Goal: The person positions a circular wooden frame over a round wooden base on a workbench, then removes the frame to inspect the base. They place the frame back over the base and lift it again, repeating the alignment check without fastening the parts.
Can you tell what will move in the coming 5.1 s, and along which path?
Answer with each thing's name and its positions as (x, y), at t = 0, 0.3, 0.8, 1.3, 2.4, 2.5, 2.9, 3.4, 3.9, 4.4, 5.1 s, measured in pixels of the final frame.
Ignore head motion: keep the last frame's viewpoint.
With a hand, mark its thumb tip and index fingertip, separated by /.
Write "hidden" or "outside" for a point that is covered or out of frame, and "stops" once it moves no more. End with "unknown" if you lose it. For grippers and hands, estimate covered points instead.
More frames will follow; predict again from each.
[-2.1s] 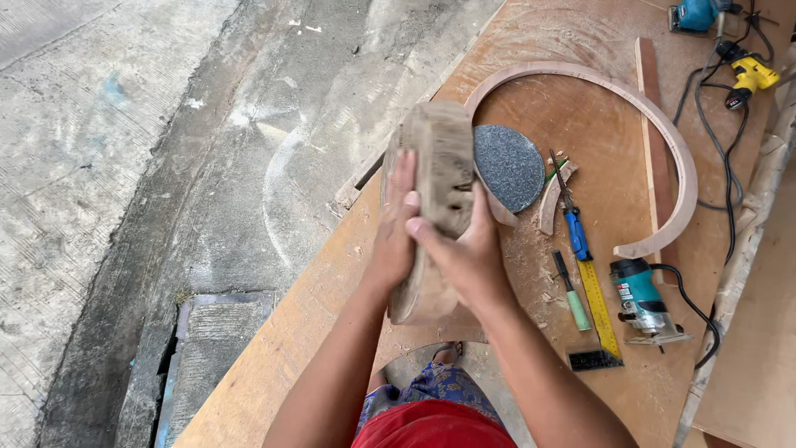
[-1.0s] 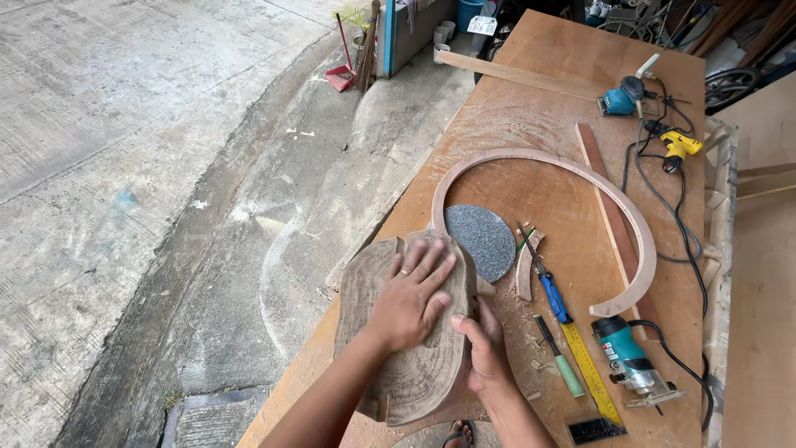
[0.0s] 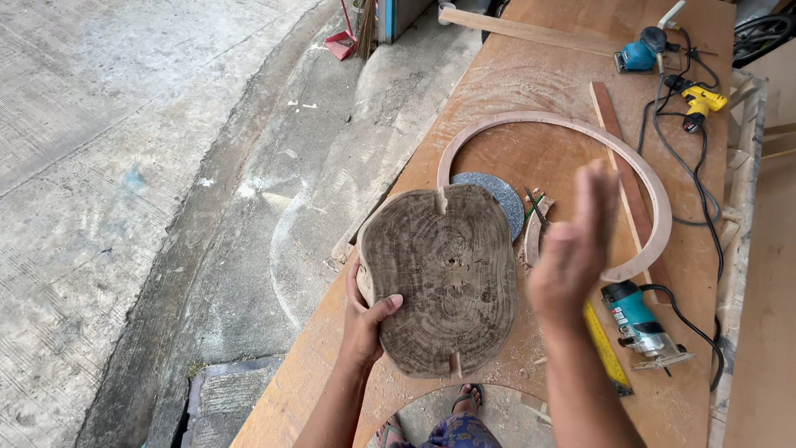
round wooden slab base: (438, 279) (423, 286) (399, 241) (400, 312) (459, 298) (460, 302) (458, 309) (411, 297) (463, 299) (467, 303) (466, 305)
left hand: (403, 294)/(362, 253) (401, 302)/(354, 261) (388, 274)/(332, 244) (376, 335)/(341, 326) (450, 325)/(455, 301) (445, 319)/(447, 297) (411, 306)/(391, 297) (368, 297)/(364, 298) (413, 314)/(410, 311) (418, 327)/(406, 314) (470, 374)/(463, 330)
right hand: (560, 230)/(585, 171) (472, 246)/(476, 188) (412, 276)/(412, 241) (456, 341)/(471, 322) (456, 325)/(448, 295) (466, 325)/(463, 301) (508, 324)/(520, 320) (465, 324)/(474, 308) (530, 316)/(542, 307) (517, 348)/(527, 325) (475, 276)/(472, 254)

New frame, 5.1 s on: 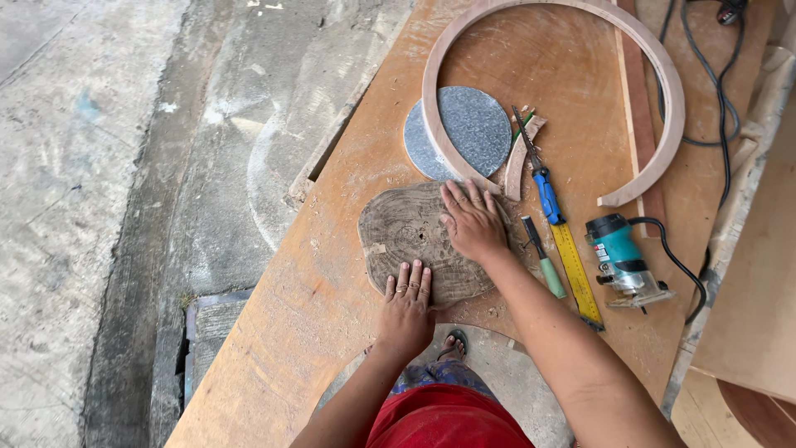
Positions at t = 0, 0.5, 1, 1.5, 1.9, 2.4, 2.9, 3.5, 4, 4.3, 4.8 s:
left hand: (434, 315)/(428, 271) (441, 319)/(425, 271) (448, 315)/(425, 267) (448, 315)/(427, 268) (448, 314)/(427, 267) (444, 286)/(426, 260) (354, 252)/(332, 245) (361, 236)/(334, 218) (427, 287)/(424, 255) (347, 265)/(345, 261) (381, 259)/(379, 248)
right hand: (442, 212)/(441, 186) (451, 290)/(448, 256) (475, 262)/(465, 236) (465, 238)/(460, 206) (457, 244)/(450, 217) (430, 257)/(425, 222) (522, 222)/(534, 197) (519, 220)/(532, 200) (460, 263)/(458, 231) (546, 241)/(541, 233) (517, 237)/(492, 229)

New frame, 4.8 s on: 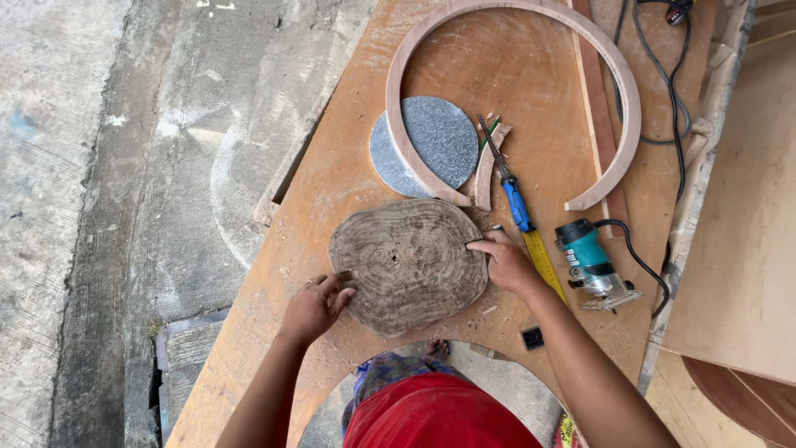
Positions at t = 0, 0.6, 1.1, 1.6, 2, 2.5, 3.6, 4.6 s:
open circular wooden frame: (512, 3) (512, 3) (512, 3) outside outside outside outside (413, 104)
left hand: (355, 289)/(352, 277) (348, 293)/(324, 304) (328, 295)/(320, 321) (424, 226)/(415, 211) (422, 155)/(406, 167) (342, 247)/(320, 237) (327, 274)/(302, 273) (325, 281)/(302, 284)
right hand: (491, 254)/(466, 247) (512, 240)/(498, 249) (564, 211)/(560, 199) (589, 180)/(608, 176) (590, 189)/(598, 176) (502, 220)/(510, 201) (495, 237)/(511, 221) (497, 237)/(512, 224)

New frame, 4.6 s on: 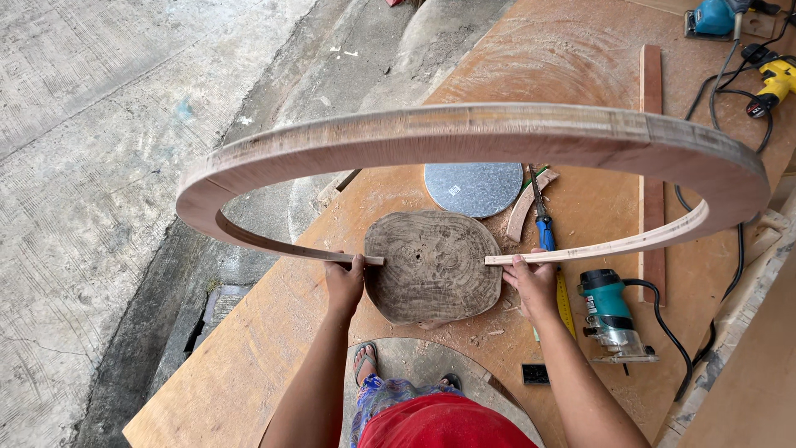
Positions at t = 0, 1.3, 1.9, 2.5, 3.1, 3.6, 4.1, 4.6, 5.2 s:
open circular wooden frame: (473, 134) (465, 127) (445, 110) (453, 114) (473, 114) (451, 98) (459, 100) stops
left hand: (356, 256)/(338, 255) (360, 255)/(342, 256) (362, 254)/(350, 259) (365, 254)/(351, 260) (366, 253)/(353, 260) (375, 255)/(362, 264) stops
right hand: (516, 255)/(534, 248) (508, 251)/(529, 247) (502, 261)/(521, 256) (504, 252)/(515, 250) stops

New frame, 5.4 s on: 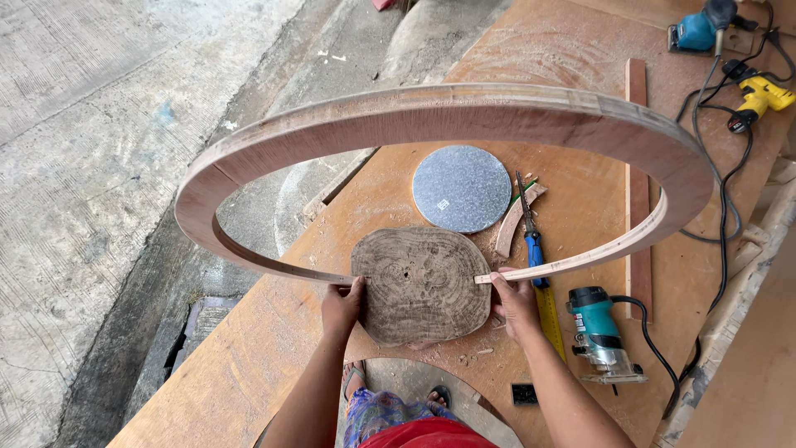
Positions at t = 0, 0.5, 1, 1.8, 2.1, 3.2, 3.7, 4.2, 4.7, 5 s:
round wooden slab base: (420, 285) (420, 284) (419, 282) (419, 283) (418, 285) (409, 281) (410, 286) (413, 291) (398, 299) (417, 289)
open circular wooden frame: (448, 115) (446, 97) (450, 79) (452, 87) (441, 89) (487, 197) (492, 208) (541, 239) (494, 151) (514, 107)
left hand: (363, 277)/(350, 288) (370, 297)/(352, 295) (376, 313)/(346, 303) (368, 309)/(346, 293) (371, 319)/(347, 302) (352, 347)/(345, 311) (359, 315)/(357, 282) (361, 355)/(359, 320) (394, 401)/(387, 353) (432, 398)/(429, 347)
right hand: (489, 274)/(499, 270) (480, 308)/(491, 299) (491, 323)/(494, 303) (473, 336)/(488, 310) (478, 331)/(492, 302) (449, 339)/(468, 327) (411, 375)/(437, 357) (438, 356)/(463, 348) (521, 348)/(489, 326) (547, 389)/(512, 362)

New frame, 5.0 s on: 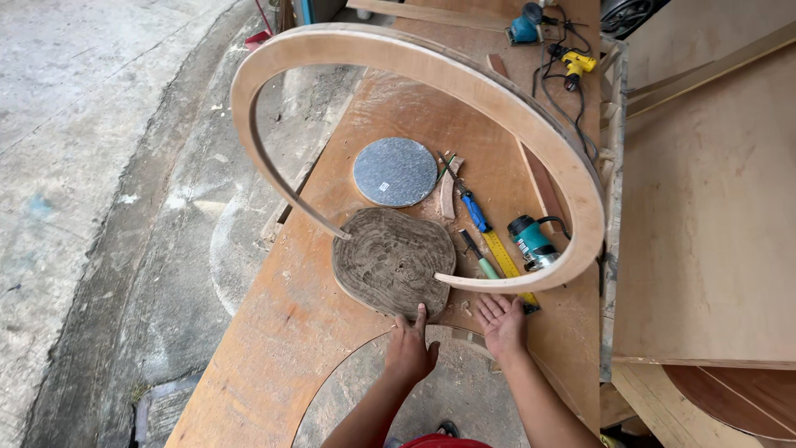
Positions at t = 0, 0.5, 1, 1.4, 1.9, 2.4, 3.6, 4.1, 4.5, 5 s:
round wooden slab base: (393, 264) (413, 236) (423, 240) stops
open circular wooden frame: (442, 67) (426, 27) (425, 18) (425, 18) (425, 18) (450, 19) (416, 9) (436, 10) (465, 21) (466, 18)
left hand: (439, 344)/(421, 304) (476, 320)/(470, 271) (417, 370)/(412, 352) (424, 359)/(418, 347) (487, 168)/(501, 124) (498, 24)/outside (298, 89)/(279, 56) (389, 41)/outside (519, 47)/(526, 7) (562, 192)/(560, 177)
right hand: (522, 296)/(489, 291) (516, 352)/(492, 355) (498, 365)/(476, 371) (511, 334)/(484, 340) (538, 344)/(510, 350) (566, 349)/(538, 352) (560, 350)/(537, 353) stops

